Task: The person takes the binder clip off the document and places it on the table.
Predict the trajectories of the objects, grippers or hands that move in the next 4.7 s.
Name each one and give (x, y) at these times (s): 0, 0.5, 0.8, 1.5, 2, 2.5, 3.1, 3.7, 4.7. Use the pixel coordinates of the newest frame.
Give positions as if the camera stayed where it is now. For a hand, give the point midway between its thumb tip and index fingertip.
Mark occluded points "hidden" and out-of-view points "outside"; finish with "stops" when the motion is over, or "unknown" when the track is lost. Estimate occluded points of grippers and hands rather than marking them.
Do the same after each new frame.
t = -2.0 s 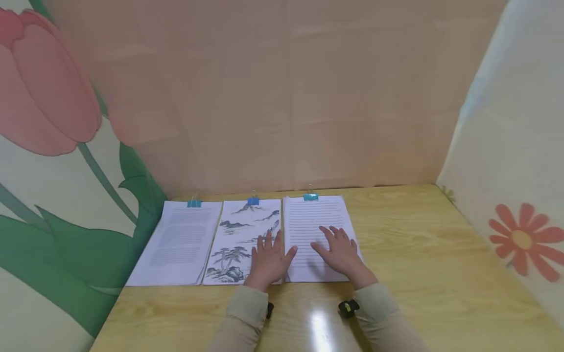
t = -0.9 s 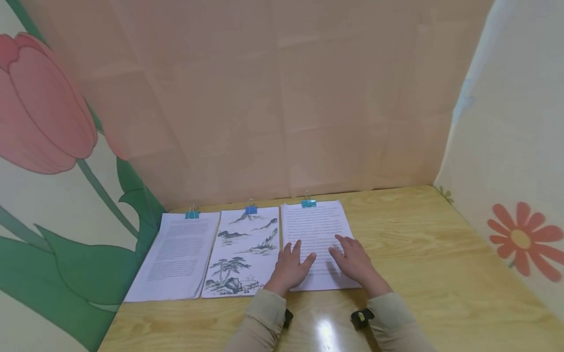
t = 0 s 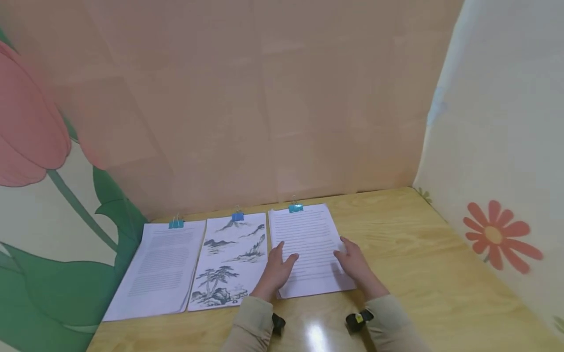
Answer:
white document with large printed text: (308, 248) (313, 251) (312, 251) (315, 257) (319, 266) (320, 270) stops
teal binder clip: (295, 207) (299, 208) (299, 209) (300, 215) (302, 219) (302, 222) (305, 224) (306, 223) (311, 217)
left hand: (299, 247) (288, 249) (291, 247) (294, 243) (294, 242) (292, 238) (293, 233) (291, 233) (293, 229)
right hand: (350, 245) (362, 249) (360, 254) (363, 261) (368, 270) (370, 274) (372, 280) (374, 279) (328, 202)

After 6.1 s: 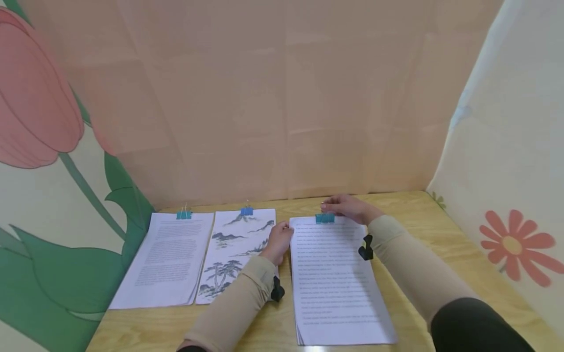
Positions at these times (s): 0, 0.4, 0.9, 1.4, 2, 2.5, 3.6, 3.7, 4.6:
white document with large printed text: (335, 276) (337, 276) (338, 279) (339, 275) (351, 269) (368, 263) (388, 265) stops
teal binder clip: (324, 217) (326, 218) (331, 203) (369, 208) (407, 224) (418, 235) (426, 239) stops
left hand: (304, 230) (305, 231) (306, 232) (307, 230) (318, 225) (336, 220) (354, 223) (354, 222) (336, 219)
right hand: (332, 207) (334, 207) (343, 197) (379, 195) (415, 210) (428, 221) (435, 227) (435, 227) (443, 212)

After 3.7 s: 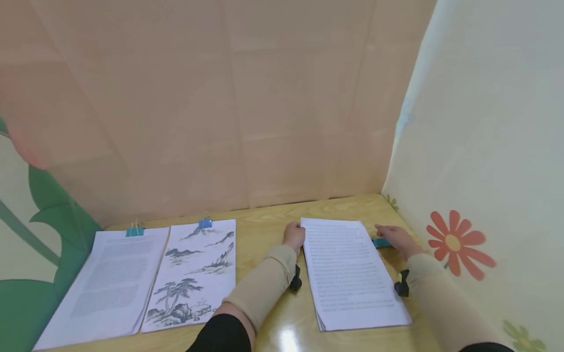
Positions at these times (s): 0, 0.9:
left hand: (315, 228) (296, 226)
right hand: (390, 228) (395, 214)

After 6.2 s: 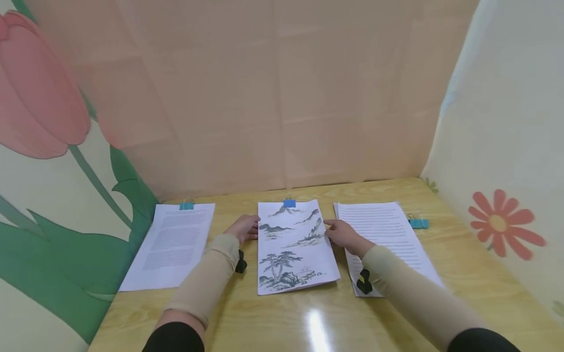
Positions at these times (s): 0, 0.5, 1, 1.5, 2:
document with ink landscape painting: (294, 244) (299, 247) (301, 251) (305, 252) (306, 253)
blue binder clip: (289, 202) (296, 203) stops
left hand: (272, 221) (276, 215) (278, 211) (281, 207) (280, 207)
right hand: (336, 228) (343, 232) (344, 235) (348, 235) (334, 213)

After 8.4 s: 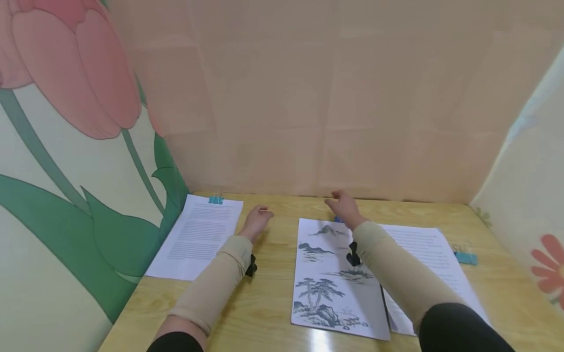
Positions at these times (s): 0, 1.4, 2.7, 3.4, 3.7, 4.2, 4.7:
small-print document with teal clip: (198, 237) (198, 237) (198, 237) (198, 237) (198, 237) (202, 236) (217, 235)
left hand: (281, 210) (236, 214) (214, 229) (205, 233) (201, 234) (195, 231) (202, 230)
right hand: (339, 197) (289, 216) (269, 225) (262, 227) (261, 228) stops

